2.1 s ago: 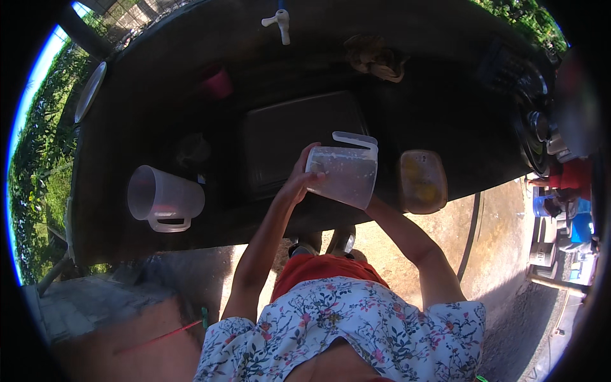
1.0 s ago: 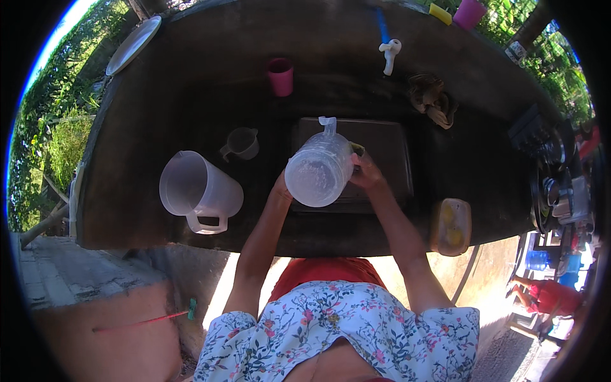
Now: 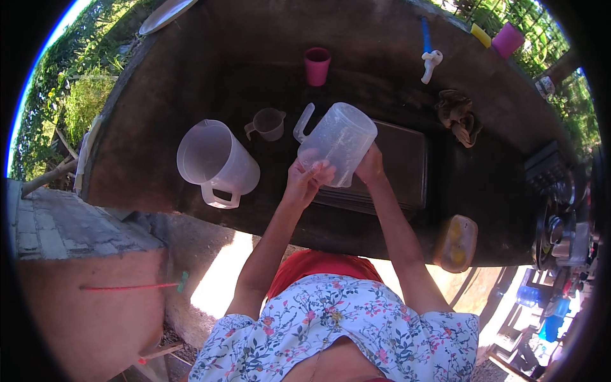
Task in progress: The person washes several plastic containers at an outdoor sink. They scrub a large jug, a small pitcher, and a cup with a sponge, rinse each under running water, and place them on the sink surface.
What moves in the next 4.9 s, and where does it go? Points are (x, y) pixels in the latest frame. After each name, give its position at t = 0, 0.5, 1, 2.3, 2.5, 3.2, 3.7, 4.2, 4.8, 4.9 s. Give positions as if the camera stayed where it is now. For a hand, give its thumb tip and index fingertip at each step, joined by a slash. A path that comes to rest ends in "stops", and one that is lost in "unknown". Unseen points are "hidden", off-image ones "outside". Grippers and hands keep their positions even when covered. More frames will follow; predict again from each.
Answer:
medium clear plastic measuring jug: (337, 143) (274, 176) (251, 155) (281, 163) stops
small clear plastic measuring cup: (268, 124) (268, 124) (293, 117) (461, 217) (465, 219) (472, 236) (466, 232) (461, 229) (462, 232) (463, 236)
yellow sponge with dark scouring side: (334, 159) (313, 164) (303, 151) (455, 233) (451, 228) (464, 229) (474, 230) (463, 241) (474, 232) (466, 231)
left hand: (314, 162)/(316, 157) (290, 187)/(288, 179) (269, 171)/(270, 165) (447, 217)/(447, 196) (450, 219)/(449, 198) (461, 237)/(466, 231) (459, 228)/(458, 231) (441, 215)/(449, 219) (455, 220)/(454, 226) (457, 228)/(455, 233)
right hand: (351, 142)/(352, 131) (309, 146)/(306, 142) (300, 132)/(302, 130) (456, 238)/(461, 232) (447, 229)/(456, 221) (476, 235)/(469, 227) (468, 237)/(476, 230) (452, 233)/(466, 231) (470, 240)/(476, 233) (465, 238)/(470, 230)

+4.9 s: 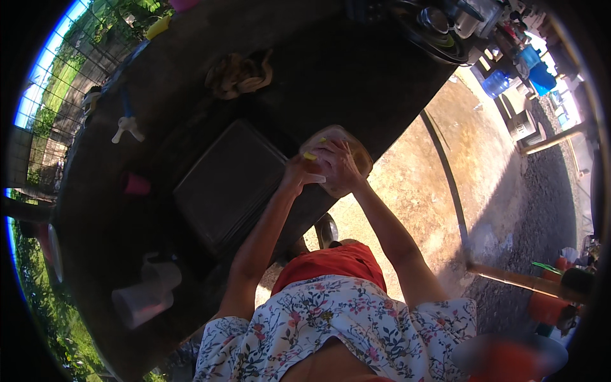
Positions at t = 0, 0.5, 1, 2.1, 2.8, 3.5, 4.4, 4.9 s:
small clear plastic measuring cup: (315, 160) (313, 170) (316, 143) (306, 146) (313, 152) (304, 167) (295, 146) (298, 145)
yellow sponge with dark scouring side: (313, 153) (315, 176) (310, 148) (323, 160) (344, 159) (345, 155) (340, 155) (335, 165)
left hand: (311, 156)/(317, 160) (314, 146)/(318, 139) (306, 138)/(321, 135) (307, 137)/(303, 134) (310, 152)/(293, 128) (307, 150)/(301, 156) (301, 157)/(303, 155) (304, 148)/(303, 147)
right hand: (321, 157)/(315, 148) (330, 185)/(321, 178) (312, 168)/(309, 149) (328, 147)/(322, 144) (335, 160)/(340, 146) (333, 159)/(339, 150) (339, 139)/(332, 141) (340, 155)/(336, 148)

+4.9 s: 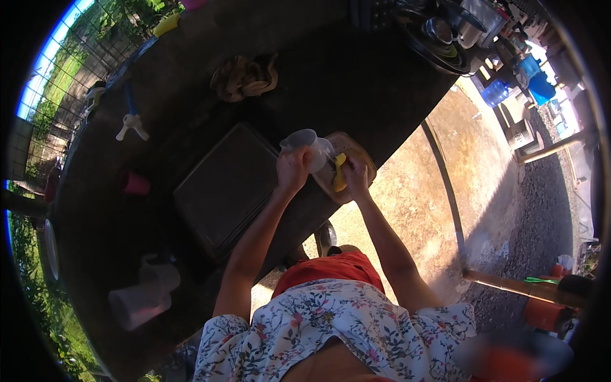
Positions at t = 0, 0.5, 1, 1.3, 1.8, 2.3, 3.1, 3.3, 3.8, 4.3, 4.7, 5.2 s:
small clear plastic measuring cup: (304, 151) (308, 152) (304, 158) (285, 152) (221, 173) (192, 181) (199, 167) (201, 165) (200, 164) (189, 147) (188, 141) (194, 133)
yellow sponge with dark scouring side: (340, 172) (340, 169) (327, 159) (336, 173) (337, 163) (337, 163) (337, 163) (337, 163) (337, 163) hidden hidden hidden
white plastic tap handle: (127, 126) (127, 126) (127, 126) (127, 126) (127, 126) (138, 118) stops
left hand: (310, 154)/(309, 152) (322, 168)/(326, 153) (318, 168)/(319, 165) (298, 151)/(293, 153) (205, 171)/(207, 173) (174, 174)/(182, 170) (178, 160)/(181, 156) (173, 158)/(172, 156) (173, 154)/(167, 157) (169, 176)/(179, 173) (174, 164)/(181, 161) (183, 165)/(184, 158)
right hand: (344, 162)/(341, 155) (339, 152)/(332, 153) (324, 149)/(326, 146) (334, 160)/(336, 158) (214, 137)/(206, 125) (139, 115)/(139, 113) (183, 148)/(183, 161) (189, 146)/(189, 159) (192, 144)/(191, 156) (189, 162)/(187, 158) (190, 148)/(189, 147) (193, 144)/(190, 142)

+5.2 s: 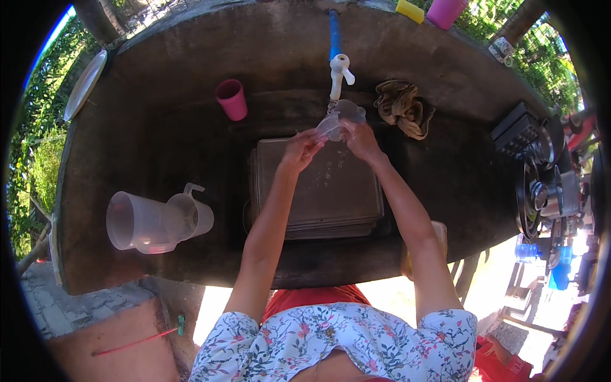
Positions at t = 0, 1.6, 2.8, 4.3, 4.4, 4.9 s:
medium clear plastic measuring jug: (191, 216) (191, 216) (303, 127) (318, 130) (321, 126) (336, 144)
small clear plastic measuring cup: (345, 119) (333, 103) (192, 174) stops
left hand: (311, 137)/(317, 131) (301, 107)/(313, 106) (227, 162)/(213, 152) (313, 136)/(308, 118) (310, 134)/(307, 119) (326, 122)/(321, 113)
right hand: (343, 132)/(341, 128) (307, 113)/(304, 100) (319, 116)/(318, 119) (326, 136)/(318, 129) (325, 136)/(315, 130) (340, 121)/(334, 129)

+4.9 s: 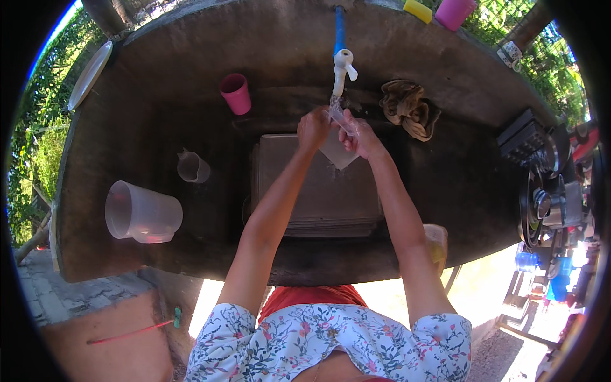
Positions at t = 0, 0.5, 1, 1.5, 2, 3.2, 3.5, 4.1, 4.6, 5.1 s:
medium clear plastic measuring jug: (339, 141) (335, 144) (307, 161) (202, 194) (188, 194) (182, 196) stops
large translucent plastic pitcher: (143, 213) (143, 213) (143, 213) (142, 209) (256, 124) (327, 132) (317, 140) (338, 141) (335, 140) (338, 149)
white plastic tap handle: (347, 65) (347, 65) (347, 65) (347, 65) (347, 65) (347, 65) (347, 65) (347, 65) (347, 65) (333, 62)
left hand: (330, 119)/(325, 110) (322, 125)/(324, 128) (275, 153)/(280, 156) (218, 203)/(207, 196) (205, 208)/(202, 197) (300, 162)/(304, 159) (303, 165)/(304, 160) (300, 124)/(303, 131) (348, 126)/(347, 122) (329, 123)/(327, 124)
right hand: (344, 118)/(337, 126) (356, 119)/(352, 114) (290, 116)/(288, 104) (149, 215)/(137, 213) (254, 137)/(260, 131) (347, 149)/(345, 151) (307, 135)/(319, 116) (381, 155)/(384, 151) (367, 83)/(369, 67) (330, 83)/(333, 65)

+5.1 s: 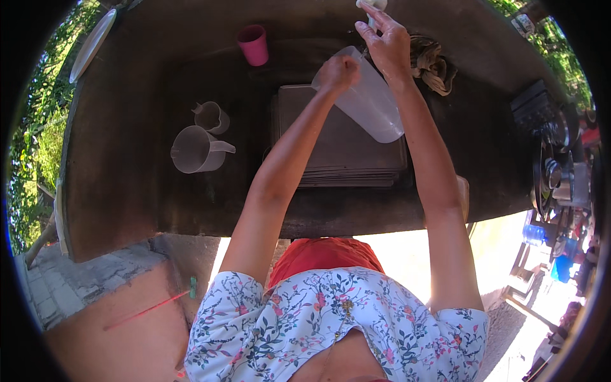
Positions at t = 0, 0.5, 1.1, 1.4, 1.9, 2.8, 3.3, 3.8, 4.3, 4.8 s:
large translucent plastic pitcher: (363, 95) (353, 118) (399, 170) (423, 195) (428, 204) (425, 206) (403, 193) (362, 211) (427, 204) (414, 197)
yellow sponge with dark scouring side: (448, 208) (448, 208) (448, 221) (443, 216) (446, 213) hidden hidden hidden hidden (443, 205)
left hand: (355, 68)/(353, 69) (297, 121)/(301, 122) (388, 178)/(394, 172) (410, 216)/(415, 213) (417, 229)/(420, 227) (465, 187)/(465, 162) (430, 159)/(432, 145) (373, 200)/(374, 180) (407, 218)/(404, 193) (395, 218)/(386, 190)
right hand: (365, 23)/(366, 7) (420, 122)/(414, 116) (434, 190)/(438, 182) (424, 208)/(429, 192) (423, 201)/(431, 187) (424, 204)/(425, 193) (419, 197)/(419, 192) (425, 190)/(418, 186) (424, 191)/(419, 190) (436, 191)/(440, 180)

